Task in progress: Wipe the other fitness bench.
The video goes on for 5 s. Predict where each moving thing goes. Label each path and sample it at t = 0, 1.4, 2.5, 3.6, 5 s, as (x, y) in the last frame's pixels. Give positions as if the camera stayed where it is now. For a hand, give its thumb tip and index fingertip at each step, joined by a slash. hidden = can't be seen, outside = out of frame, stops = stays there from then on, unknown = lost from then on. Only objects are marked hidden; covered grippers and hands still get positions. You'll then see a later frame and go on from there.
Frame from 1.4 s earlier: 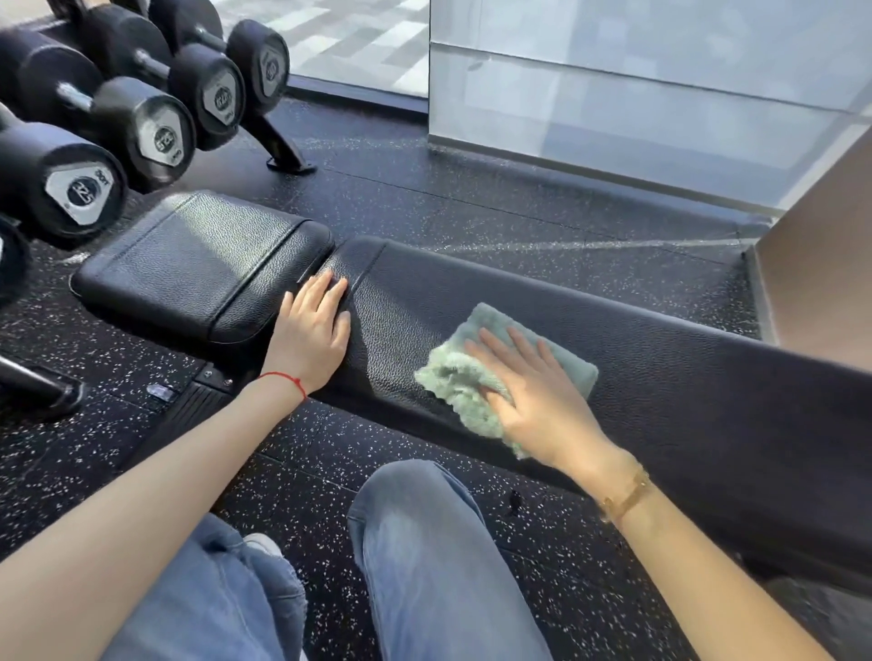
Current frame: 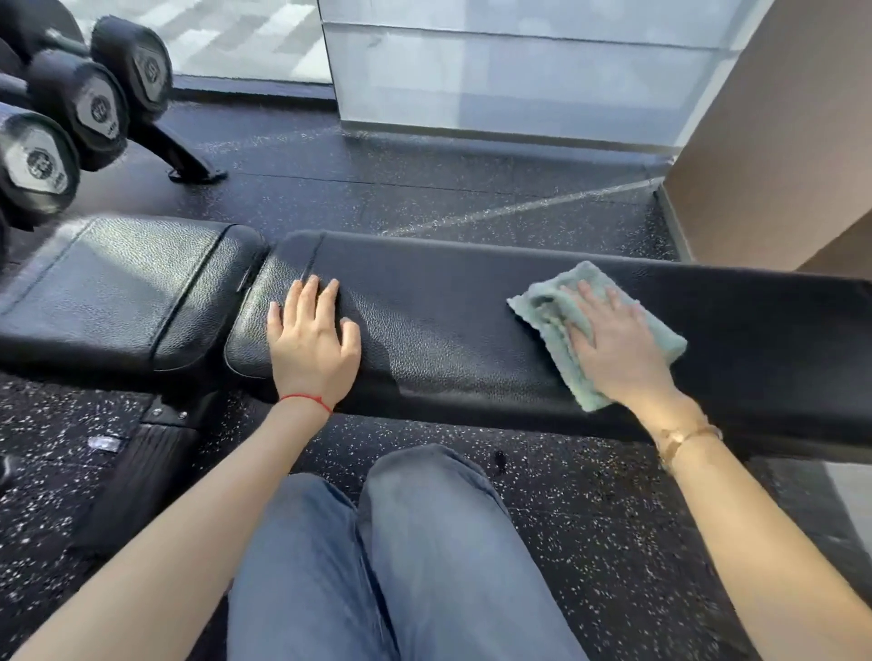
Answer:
light green towel: (594, 334) (618, 298) (715, 330) (641, 361) (654, 332)
left hand: (345, 320)/(329, 284) (477, 319)/(473, 281) (476, 323)/(471, 285) (476, 323)/(471, 287) (434, 322)/(426, 288)
right hand: (567, 320)/(567, 282) (591, 285)/(595, 250) (690, 311)/(697, 277) (624, 363)/(606, 319) (633, 318)/(627, 279)

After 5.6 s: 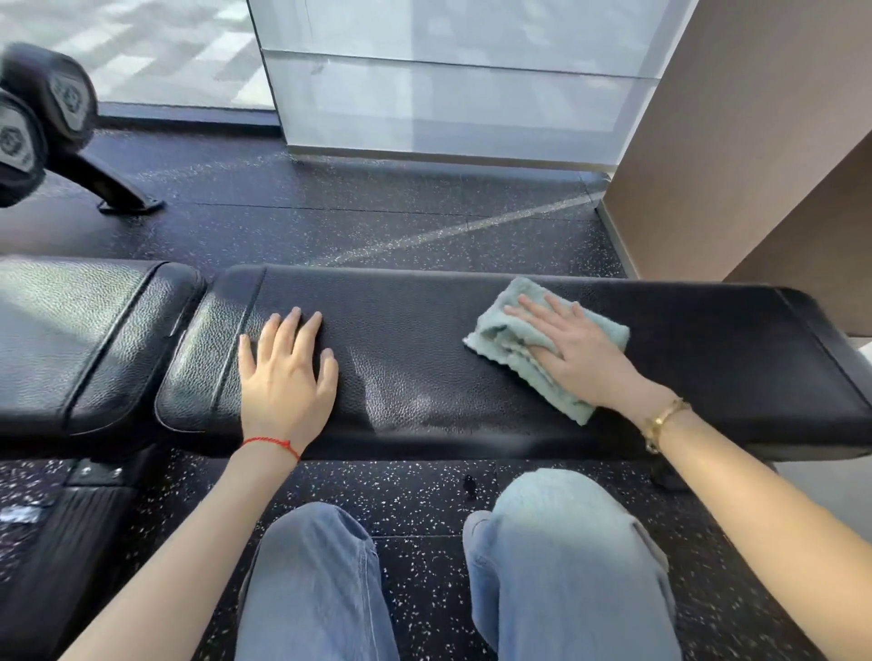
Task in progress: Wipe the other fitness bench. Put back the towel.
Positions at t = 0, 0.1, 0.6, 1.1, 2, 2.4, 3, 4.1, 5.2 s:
light green towel: (544, 348) (530, 315) (512, 351) (463, 378) (458, 307) (438, 368) (400, 362) (429, 319) hidden
left hand: (326, 351)/(313, 318) (325, 351)/(312, 318) (325, 352)/(312, 317) (322, 353)/(311, 318) (288, 351)/(272, 317) stops
right hand: (525, 341)/(508, 303) (506, 302)/(498, 269) (497, 352)/(474, 313) (453, 393)/(417, 348) (429, 297)/(421, 264) (414, 388)/(393, 337) (374, 388)/(353, 333) (404, 334)/(388, 308) unknown

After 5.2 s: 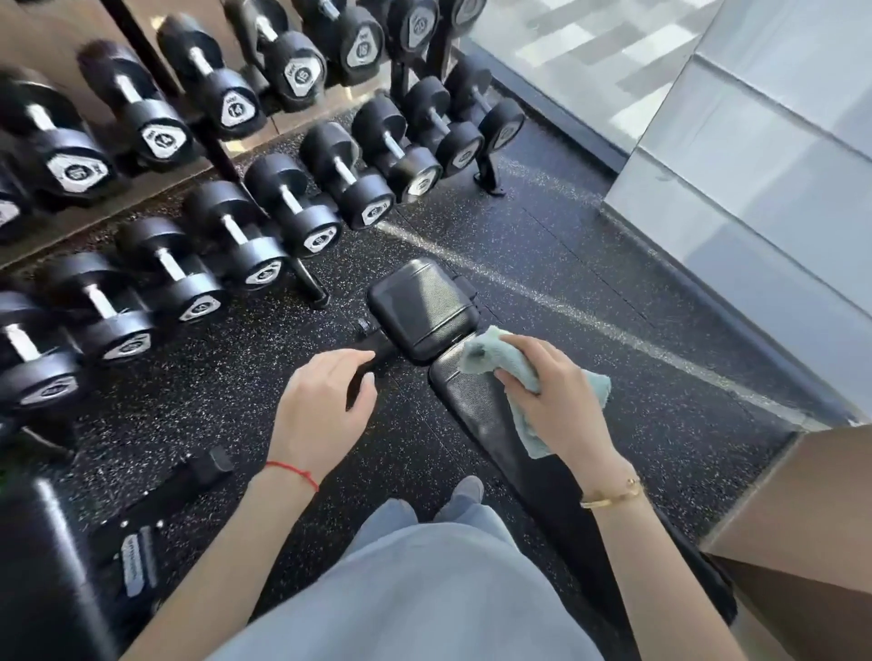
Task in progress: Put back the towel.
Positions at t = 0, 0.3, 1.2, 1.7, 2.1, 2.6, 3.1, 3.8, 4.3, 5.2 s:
light green towel: (531, 384) (466, 404) (274, 334) outside outside outside outside outside outside outside
left hand: (367, 378)/(369, 360) (287, 422)/(290, 402) (99, 475)/(91, 457) outside outside outside outside outside outside outside
right hand: (498, 373)/(500, 345) (433, 392)/(431, 361) (240, 347)/(228, 324) outside outside outside outside outside outside outside

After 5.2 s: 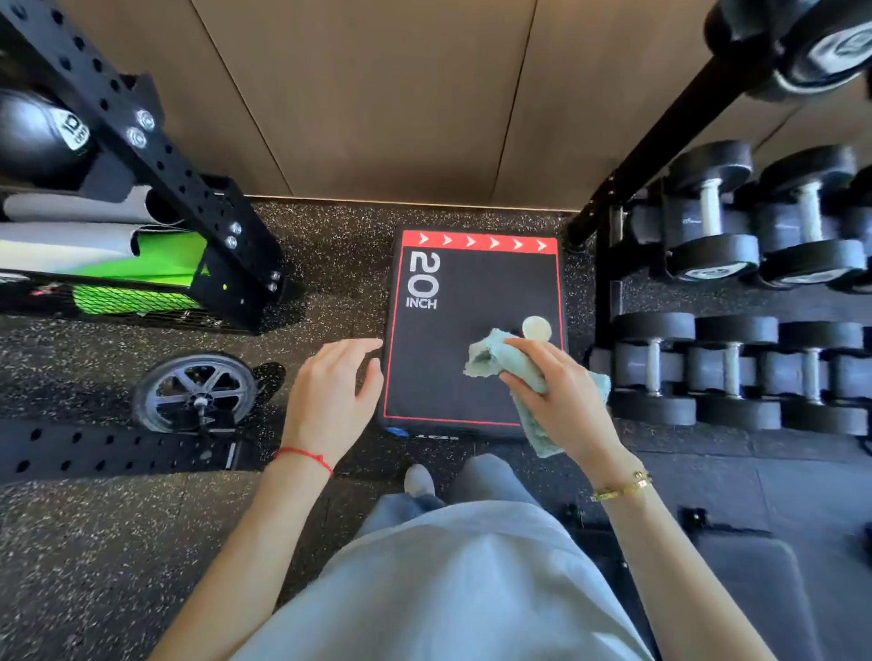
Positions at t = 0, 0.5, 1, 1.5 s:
light green towel: (531, 383) (531, 364) (499, 361) (490, 352)
left hand: (370, 363)/(377, 347) (399, 343)/(404, 325) (410, 335)/(414, 323) (417, 345)/(422, 336)
right hand: (506, 373)/(506, 348) (508, 355)/(511, 335) (481, 353)/(484, 341) (476, 348)/(478, 337)

